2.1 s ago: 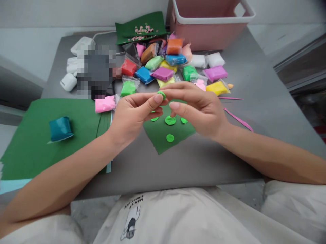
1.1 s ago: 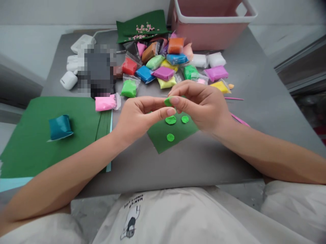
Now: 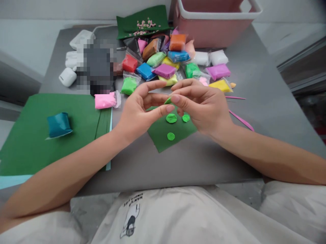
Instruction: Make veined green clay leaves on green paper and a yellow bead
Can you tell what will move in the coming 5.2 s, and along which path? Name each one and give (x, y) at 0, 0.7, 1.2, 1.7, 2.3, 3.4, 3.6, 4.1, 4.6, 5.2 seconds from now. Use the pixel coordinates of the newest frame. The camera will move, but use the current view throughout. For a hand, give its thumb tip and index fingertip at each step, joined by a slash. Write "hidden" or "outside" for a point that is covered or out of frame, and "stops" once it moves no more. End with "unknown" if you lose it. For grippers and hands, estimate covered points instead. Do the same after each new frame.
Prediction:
left hand: (185, 109)/(167, 86) (182, 115)/(166, 84) (180, 107)/(159, 81) (182, 109)/(162, 84) (186, 108)/(160, 82) (174, 101)/(157, 81) (176, 103)/(157, 80) (175, 104)/(159, 85) (180, 114)/(166, 89) (179, 104)/(161, 88)
right hand: (167, 97)/(167, 103) (164, 101)/(169, 105) (167, 95)/(172, 97) (165, 103)/(174, 103) (166, 104)/(176, 104) (168, 89)/(174, 99) (176, 76)/(174, 97) (164, 96)/(173, 102) (165, 103)/(176, 107) (165, 94)/(170, 104)

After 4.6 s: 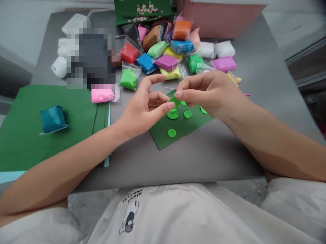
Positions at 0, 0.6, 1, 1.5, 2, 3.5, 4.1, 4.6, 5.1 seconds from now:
green clay leaf: (174, 100) (172, 98) (171, 90) (168, 90) (169, 93) (168, 92) (170, 95) stops
left hand: (183, 109)/(168, 81) (183, 98)/(163, 80) (163, 82)/(162, 84) (174, 89)/(157, 79) (177, 95)/(159, 81) (178, 96)/(159, 79) (172, 100)/(164, 80) (175, 100)/(161, 81) (172, 97)/(161, 82)
right hand: (167, 97)/(178, 101) (167, 86)/(173, 98) (169, 86)/(176, 90) (165, 87)/(171, 93) (162, 96)/(172, 97) (166, 92)/(169, 88) (167, 98)/(175, 95) (171, 92)/(175, 94) (167, 94)/(178, 96)

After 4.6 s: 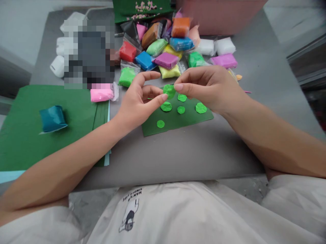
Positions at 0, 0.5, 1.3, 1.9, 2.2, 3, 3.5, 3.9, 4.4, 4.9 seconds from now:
green clay leaf: (169, 91) (171, 90) (168, 89) (166, 85) (168, 86) (169, 92) (175, 77) (167, 88) (168, 94) (169, 96)
left hand: (174, 98)/(160, 79) (171, 95)/(160, 80) (174, 93)/(158, 78) (171, 88)/(155, 76) (176, 92)/(155, 77) (174, 93)/(160, 78) (152, 63)/(141, 55) (155, 81)/(150, 74) (150, 77)/(151, 75) (151, 81)/(153, 78)
right hand: (171, 90)/(174, 92) (166, 92)/(177, 94) (163, 96)/(172, 96) (162, 94)/(170, 89) (158, 97)/(172, 100) (166, 88)/(175, 91) (178, 79)/(181, 81) (169, 88)/(171, 89) (169, 93)/(171, 93) (171, 95)/(174, 96)

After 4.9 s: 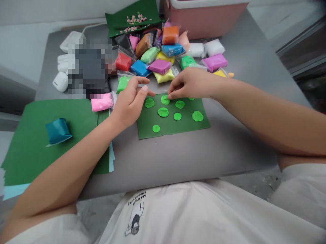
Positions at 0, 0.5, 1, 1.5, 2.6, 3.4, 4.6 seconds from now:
green clay leaf: (165, 100) (171, 117) stops
small green paper sheet: (171, 115) (171, 115) (171, 115) (162, 127) stops
pink plastic sculpting knife: hidden hidden hidden (248, 112) hidden (180, 89) (172, 89)
left hand: (147, 87)/(149, 84) (142, 97)/(140, 98) (138, 95)/(136, 94) (171, 141)/(175, 146) (167, 141)/(166, 128) stops
right hand: (168, 98)/(171, 99) (173, 92)/(171, 95) (180, 98)/(176, 96) (196, 125)/(197, 120) unknown

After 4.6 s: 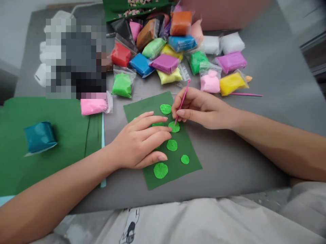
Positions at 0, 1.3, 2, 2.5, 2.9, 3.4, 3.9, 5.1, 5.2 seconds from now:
pink plastic sculpting knife: (182, 102) (186, 101) (184, 103) (187, 98) (178, 99) (174, 103) (174, 104) (270, 70) (264, 72)
left hand: (167, 161)/(169, 139) (167, 162)/(171, 138) (167, 161)/(171, 138) (167, 161)/(170, 137) (167, 161)/(170, 137) (167, 161)/(171, 137) (161, 144)/(167, 129) (189, 134)/(189, 127) (203, 142)/(202, 134)
right hand: (172, 117)/(178, 110) (177, 113)/(183, 105) (173, 118)/(181, 108) (178, 109)/(180, 94) (175, 108)/(161, 92) (170, 112)/(156, 95) (170, 112)/(159, 94) (238, 78)/(240, 72) (239, 75)/(241, 69)

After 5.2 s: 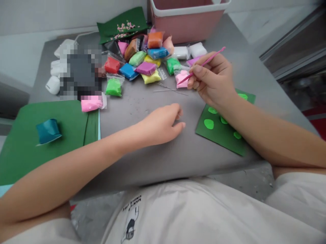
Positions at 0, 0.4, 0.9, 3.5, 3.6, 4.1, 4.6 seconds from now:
small green paper sheet: (226, 122) (227, 121) (176, 113) (165, 111) stops
pink plastic sculpting knife: (202, 65) (202, 65) (204, 71) hidden (176, 126) (175, 130) (179, 104)
left hand: (180, 125)/(180, 119) (207, 132)/(200, 123) (162, 139)/(161, 140) (150, 125)/(151, 116) stops
right hand: (191, 69)/(197, 67) (194, 67)/(199, 65) (192, 78)/(198, 71) unknown

